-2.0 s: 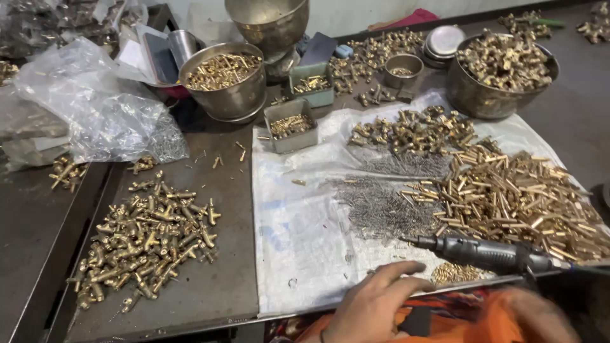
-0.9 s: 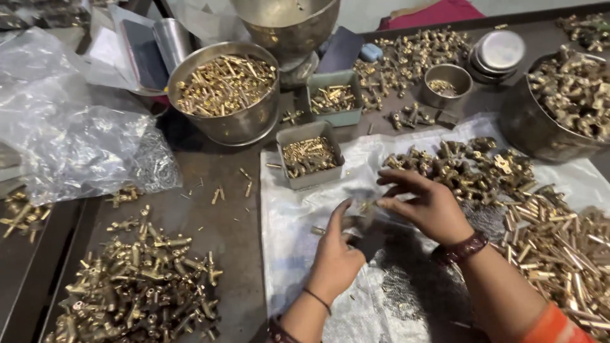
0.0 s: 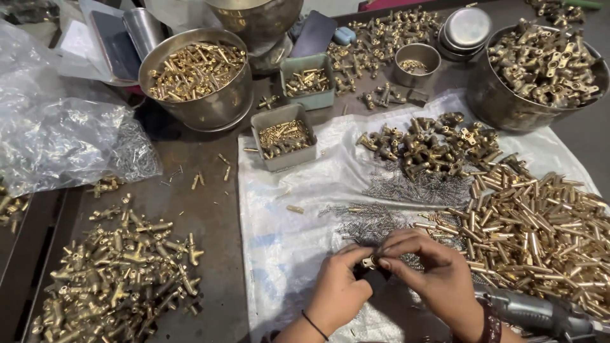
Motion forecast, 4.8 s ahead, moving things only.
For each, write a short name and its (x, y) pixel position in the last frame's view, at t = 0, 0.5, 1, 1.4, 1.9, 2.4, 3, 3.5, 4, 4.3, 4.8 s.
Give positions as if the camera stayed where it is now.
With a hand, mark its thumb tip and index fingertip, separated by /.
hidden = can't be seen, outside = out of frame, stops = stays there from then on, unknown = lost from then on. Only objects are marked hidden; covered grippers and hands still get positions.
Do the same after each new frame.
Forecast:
brass valve body: (369, 264) (324, 248) (348, 259) (400, 269) (391, 269) (374, 266) (318, 237) (317, 242) (330, 244) (342, 254) (354, 272)
small brass pin: (295, 209) (295, 209) (371, 250) (413, 246) (398, 257) (378, 255) hidden hidden hidden hidden hidden
left hand: (367, 279)/(377, 254) (343, 253)/(343, 243) (345, 280)/(354, 260) (394, 288)/(399, 259) (383, 290)/(392, 269) (373, 284)/(382, 272) (319, 219)/(331, 225) (308, 212)/(330, 240) (328, 221)/(342, 243) (341, 229)/(353, 253) (352, 241)/(361, 263)
right hand: (384, 266)/(387, 258) (313, 211)/(307, 196) (372, 255)/(365, 243) (430, 247)/(422, 234) (414, 255)/(405, 243) (390, 258)/(383, 246) (411, 241)/(408, 223) (354, 286)/(342, 270) (363, 327)/(359, 312) (371, 311)/(365, 294) (370, 271)/(368, 258)

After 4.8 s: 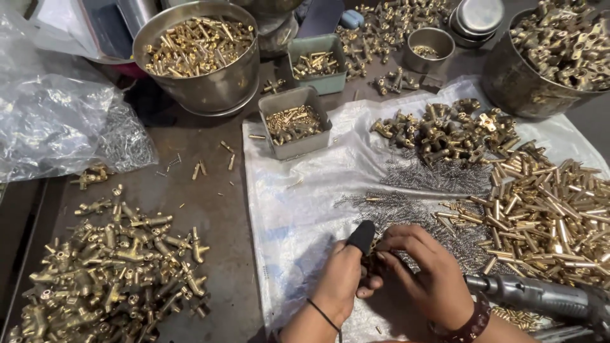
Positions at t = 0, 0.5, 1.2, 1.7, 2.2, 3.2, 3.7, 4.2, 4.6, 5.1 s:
grey electric screwdriver: (545, 298) (545, 298) hidden hidden (533, 294) (305, 322) hidden hidden hidden hidden
brass valve body: (368, 261) (357, 254) hidden hidden hidden hidden hidden hidden hidden hidden
brass valve body: hidden hidden (391, 270) (405, 275) (352, 236) (306, 316) (338, 278) (365, 246) (383, 224) (426, 275)
left hand: (364, 229)/(374, 251) (358, 227)/(370, 250) (392, 283)/(397, 273) (402, 292)/(411, 284) (364, 252)/(362, 237) (330, 326)/(339, 304) unknown
right hand: (387, 258)/(386, 245) (471, 155)/(480, 140) (357, 193)/(356, 189) (370, 206)/(367, 204) (538, 310)/(526, 269) (335, 255)/(301, 256) (450, 244)/(432, 215) (494, 313)/(478, 291) (432, 293)/(419, 272) (449, 281)/(451, 268)

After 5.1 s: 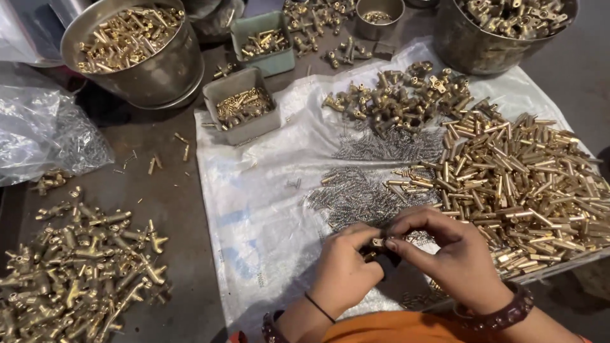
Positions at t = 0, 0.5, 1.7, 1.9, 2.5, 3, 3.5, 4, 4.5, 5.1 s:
brass valve body: (377, 244) (340, 216) (372, 240) (360, 265) (329, 231) (338, 238) (342, 240) (341, 251) (343, 252) (341, 246)
left hand: (379, 258)/(383, 235) (352, 226)/(359, 210) (376, 254)/(380, 241) (373, 238)/(382, 245) (324, 198)/(343, 226) (327, 206)/(339, 220) (331, 213)/(341, 229) (339, 212)/(350, 232) (340, 217)/(354, 237) (334, 211)/(343, 228)
right hand: (395, 247)/(396, 234) (394, 182)/(392, 172) (389, 232)/(380, 220) (385, 245)/(377, 211) (378, 255)/(372, 235) (346, 239)/(340, 225) (349, 234)/(347, 221) (354, 243)/(350, 230) (357, 248)/(356, 234) (355, 243)/(352, 227)

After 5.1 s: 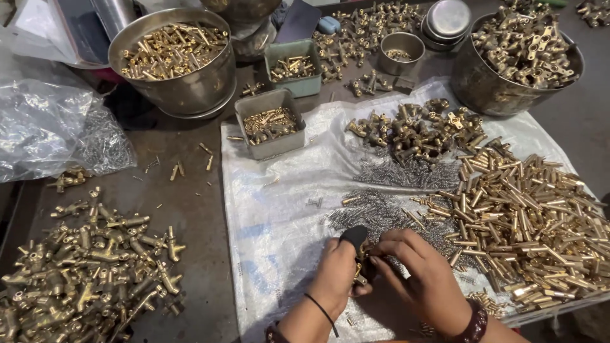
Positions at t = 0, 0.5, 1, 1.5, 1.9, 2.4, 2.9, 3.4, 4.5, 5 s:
brass valve body: (362, 267) (370, 280) (368, 273) (358, 262) hidden hidden hidden hidden hidden hidden
brass valve body: hidden hidden hidden hidden (387, 169) (412, 304) (373, 257) (405, 284) (363, 265) (354, 253)
left hand: (357, 231)/(365, 249) (370, 241)/(376, 263) (368, 240)/(372, 252) (361, 233)/(373, 234) (361, 226)/(369, 226) (401, 321)/(416, 298) (388, 268)/(389, 259) (397, 299)/(412, 282) (375, 245)/(387, 252) (350, 224)/(368, 240)
right hand: (381, 265)/(379, 249) (384, 275)/(384, 262) (391, 267)/(391, 254) (412, 158)/(420, 141) (395, 177)/(403, 169) (327, 205)/(327, 198) (389, 255)/(392, 244) (348, 206)/(344, 199) (410, 248)/(403, 231) (388, 275)/(384, 261)

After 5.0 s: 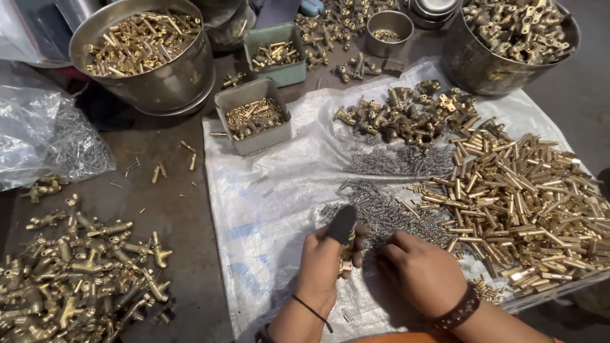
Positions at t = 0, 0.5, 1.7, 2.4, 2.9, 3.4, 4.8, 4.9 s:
brass valve body: hidden hidden (368, 234) (381, 242) (383, 245) (376, 240) (387, 257) (387, 258)
left hand: (344, 218)/(363, 233) (348, 220)/(365, 239) (383, 243)/(375, 213) (377, 256)/(382, 233) (389, 259)/(393, 246) (390, 249)/(393, 246) (393, 271)/(402, 262) (399, 270)/(408, 266)
right hand: (386, 267)/(381, 252) (378, 249)/(375, 234) (399, 202)/(393, 193) (398, 213)/(394, 201) (415, 217)/(409, 208) (409, 208)/(410, 194) (396, 242)/(402, 243) (398, 251)/(402, 248)

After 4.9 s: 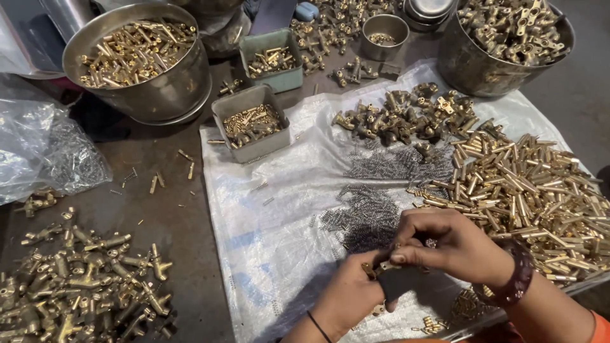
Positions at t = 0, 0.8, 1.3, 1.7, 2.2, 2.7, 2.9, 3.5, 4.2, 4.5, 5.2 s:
brass valve body: (389, 265) (373, 258) (355, 250) (357, 249) (365, 256) (374, 268) (379, 251) hidden hidden hidden hidden
brass valve body: hidden hidden hidden hidden hidden hidden hidden hidden (352, 244) (369, 265) (386, 248)
left hand: (401, 276)/(409, 272) (387, 265)/(394, 263) (350, 228)/(370, 239) (345, 228)/(369, 246) (357, 233)/(373, 254) (371, 244)/(385, 254) (361, 236)/(380, 248) (72, 277)/(33, 258) (367, 254)/(369, 224) (375, 276)/(380, 265) (387, 273)/(396, 252)
right hand: (399, 258)/(403, 254) (394, 254)/(385, 247) (430, 257)/(417, 240) (419, 270)/(413, 254) (390, 264)/(380, 247) (395, 270)/(394, 257) (404, 260)/(406, 250) (403, 275)/(393, 266) (396, 183)/(395, 173) (390, 192)/(391, 185) (410, 262)/(406, 244)

